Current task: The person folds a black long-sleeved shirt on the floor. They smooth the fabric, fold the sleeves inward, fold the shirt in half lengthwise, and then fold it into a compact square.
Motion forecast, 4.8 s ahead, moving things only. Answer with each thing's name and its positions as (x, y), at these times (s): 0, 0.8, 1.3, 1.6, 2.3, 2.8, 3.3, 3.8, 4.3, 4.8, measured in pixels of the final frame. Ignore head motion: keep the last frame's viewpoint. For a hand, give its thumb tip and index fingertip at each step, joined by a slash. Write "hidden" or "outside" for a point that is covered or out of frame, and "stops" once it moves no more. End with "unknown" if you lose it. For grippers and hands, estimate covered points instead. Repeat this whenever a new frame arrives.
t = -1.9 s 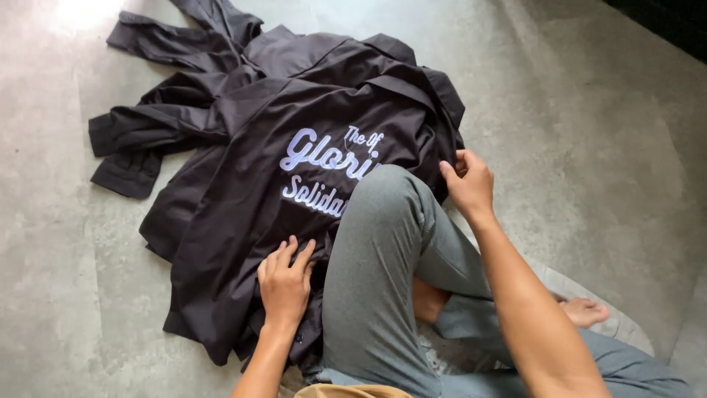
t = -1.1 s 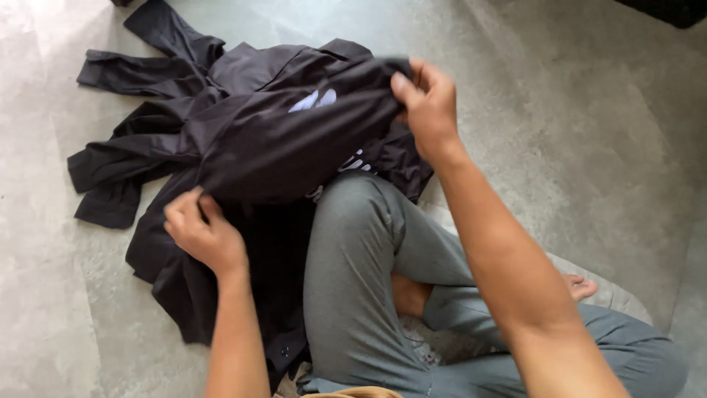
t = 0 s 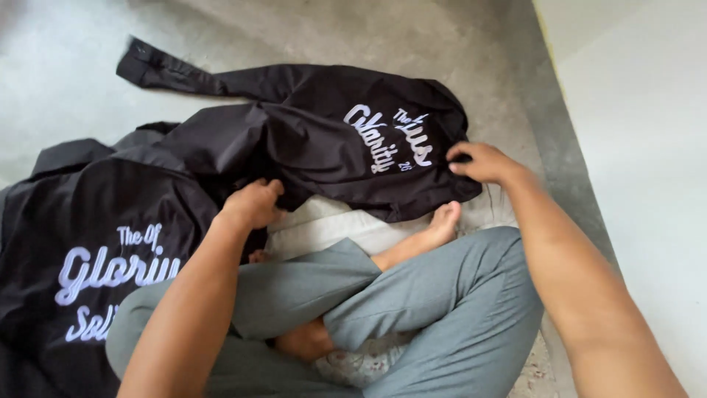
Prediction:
black long-sleeved shirt with white lettering: (315, 144) (286, 147) (271, 138) (279, 138) (305, 141) (304, 137) (312, 135) (316, 131) (311, 127) (315, 124)
left hand: (281, 215)/(280, 193) (177, 270)/(205, 223) (248, 168)/(198, 161) (247, 178)/(212, 158) (232, 193)/(215, 182) (269, 196)/(243, 136) (273, 187)/(250, 142) (291, 226)/(298, 164) (290, 196)/(296, 172) (291, 210)/(290, 202)
right hand: (451, 167)/(446, 158) (351, 196)/(353, 137) (329, 181)/(344, 132) (360, 147)/(372, 125) (383, 125)/(380, 101) (365, 139)/(374, 97) (386, 169)/(393, 120) (352, 223)/(352, 170) (352, 202)/(352, 177) (356, 217)/(352, 208)

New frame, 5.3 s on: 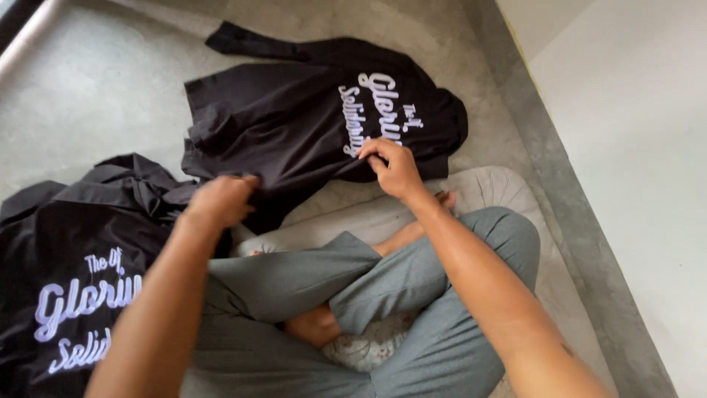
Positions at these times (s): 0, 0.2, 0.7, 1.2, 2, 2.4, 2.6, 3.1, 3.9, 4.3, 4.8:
black long-sleeved shirt with white lettering: (315, 122) (312, 120) (307, 125) (303, 124) (304, 131) (310, 131) (310, 132) (326, 124) (326, 122) (325, 126) (320, 116)
left hand: (252, 209)/(251, 191) (208, 196)/(209, 184) (214, 172)/(206, 162) (206, 189)/(218, 180) (231, 231)/(238, 215) (251, 225)/(253, 186) (259, 229)/(268, 184) (258, 209)/(251, 204) (222, 202)/(232, 190) (210, 205)/(219, 198) (186, 177)/(182, 165)
right hand: (368, 158)/(360, 158) (374, 160)/(363, 161) (355, 212)/(348, 208) (377, 186)/(364, 187) (360, 229)/(345, 229) (352, 183)/(355, 153) (348, 193)/(354, 152) (366, 166)/(376, 143) (376, 215)/(364, 211) (402, 196)/(388, 192) (429, 89)/(449, 63)

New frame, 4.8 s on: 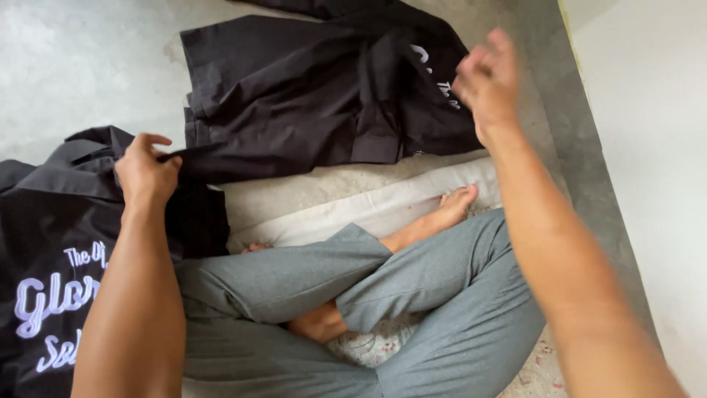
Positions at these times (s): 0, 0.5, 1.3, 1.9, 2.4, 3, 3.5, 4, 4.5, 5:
black long-sleeved shirt with white lettering: (331, 94) (331, 96) (343, 94) (337, 82) (338, 85) (342, 87) (340, 85) (340, 88) (338, 82) (342, 83)
left hand: (174, 160)/(169, 146) (162, 156)/(151, 140) (198, 155)/(188, 140) (183, 144)/(171, 129) (198, 172)/(181, 163) (205, 170)/(178, 156) (283, 143)/(270, 117) (267, 127)/(250, 104) (229, 103)/(228, 99) (352, 177)/(350, 132)
right hand: (463, 66)/(489, 34) (446, 126)/(459, 92) (459, 99)/(471, 85) (450, 77)/(466, 42) (483, 120)/(508, 84) (499, 110)/(492, 93) (420, 137)/(427, 143) (412, 136)/(426, 143) (408, 134)/(425, 139) (407, 129)/(414, 136)

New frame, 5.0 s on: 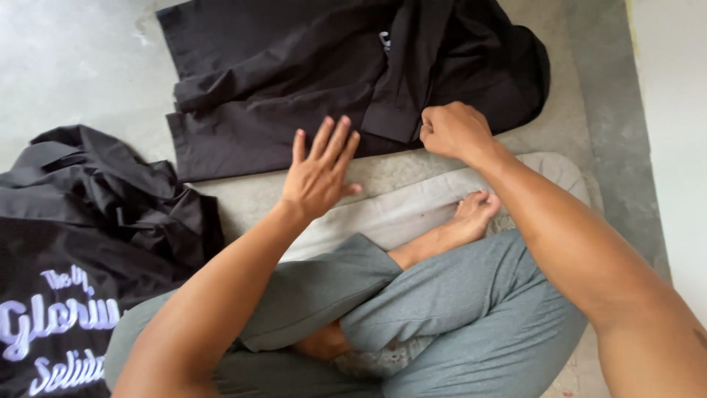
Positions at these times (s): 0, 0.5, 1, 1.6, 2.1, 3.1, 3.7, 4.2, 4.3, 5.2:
black long-sleeved shirt with white lettering: (348, 75) (349, 74) (354, 76) (363, 94) (349, 93) (351, 94) (352, 96) (353, 98) (348, 97) (352, 90)
left hand: (359, 188)/(357, 135) (277, 136)/(238, 98) (217, 122)/(181, 125) (230, 124)/(207, 122) (203, 120)/(195, 117) (208, 130)/(191, 136) (219, 152)/(173, 127) (214, 140)/(197, 140) (233, 160)/(221, 148) (223, 146)/(217, 139)
right hand: (423, 129)/(431, 136) (406, 146)/(420, 139) (417, 149)/(430, 141) (444, 157)/(454, 147) (428, 155)/(436, 157) (428, 155)/(438, 157) (427, 155)/(439, 156) (431, 150)/(437, 154) (445, 125)/(446, 125) (518, 90)/(526, 81)

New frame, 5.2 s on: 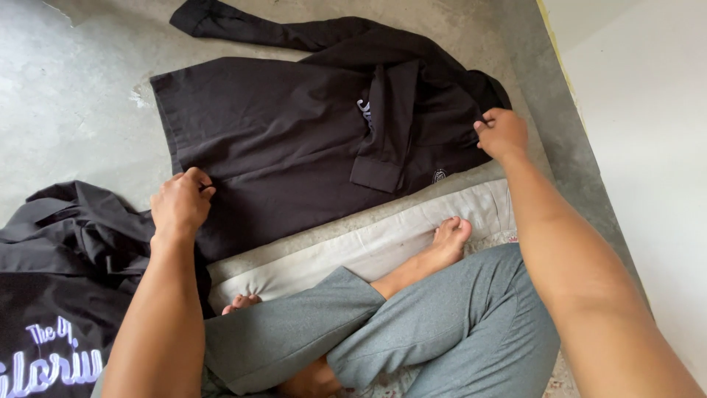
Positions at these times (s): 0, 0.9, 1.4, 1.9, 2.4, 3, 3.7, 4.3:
left hand: (212, 192)/(205, 186) (270, 201)/(234, 164) (268, 201)/(232, 165) (269, 199)/(233, 163) (328, 201)/(313, 169) (355, 173)/(344, 168) (242, 211)/(234, 190) (219, 210)/(207, 179)
right hand: (477, 126)/(484, 119) (402, 194)/(413, 191) (458, 150)/(465, 143) (434, 177)/(463, 138) (459, 136)/(454, 133) (456, 138)/(452, 133) (460, 152)/(458, 151) (473, 153)/(484, 142)

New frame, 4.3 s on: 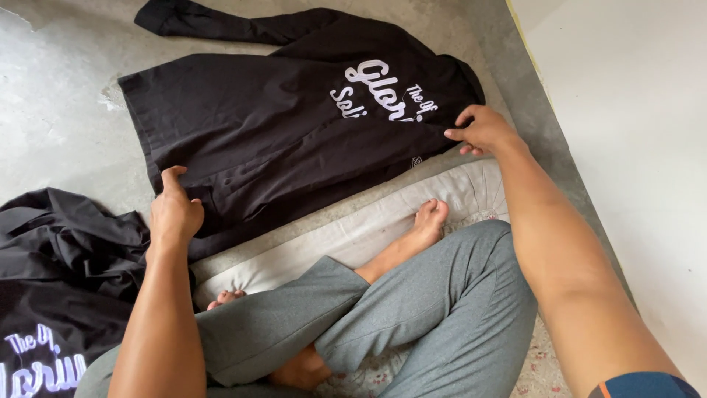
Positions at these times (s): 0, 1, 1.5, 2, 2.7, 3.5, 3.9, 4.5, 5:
black long-sleeved shirt with white lettering: (304, 130) (298, 124) (306, 146) (306, 138) (300, 133) (299, 124) (303, 125) (309, 151) (316, 162)
left hand: (197, 205)/(182, 175) (250, 222)/(216, 203) (253, 240)/(222, 216) (210, 181)/(176, 169) (144, 79)/(145, 73) (126, 89)/(123, 84) (126, 102)/(124, 97) (139, 149)/(139, 143) (156, 200)/(155, 181)
right hand: (447, 135)/(457, 125) (389, 165)/(395, 160) (390, 191)/(399, 187) (414, 109)/(413, 103) (352, 26)/(352, 15) (374, 30)/(390, 8) (401, 24)/(402, 30) (412, 65)/(417, 75) (414, 101)/(429, 94)

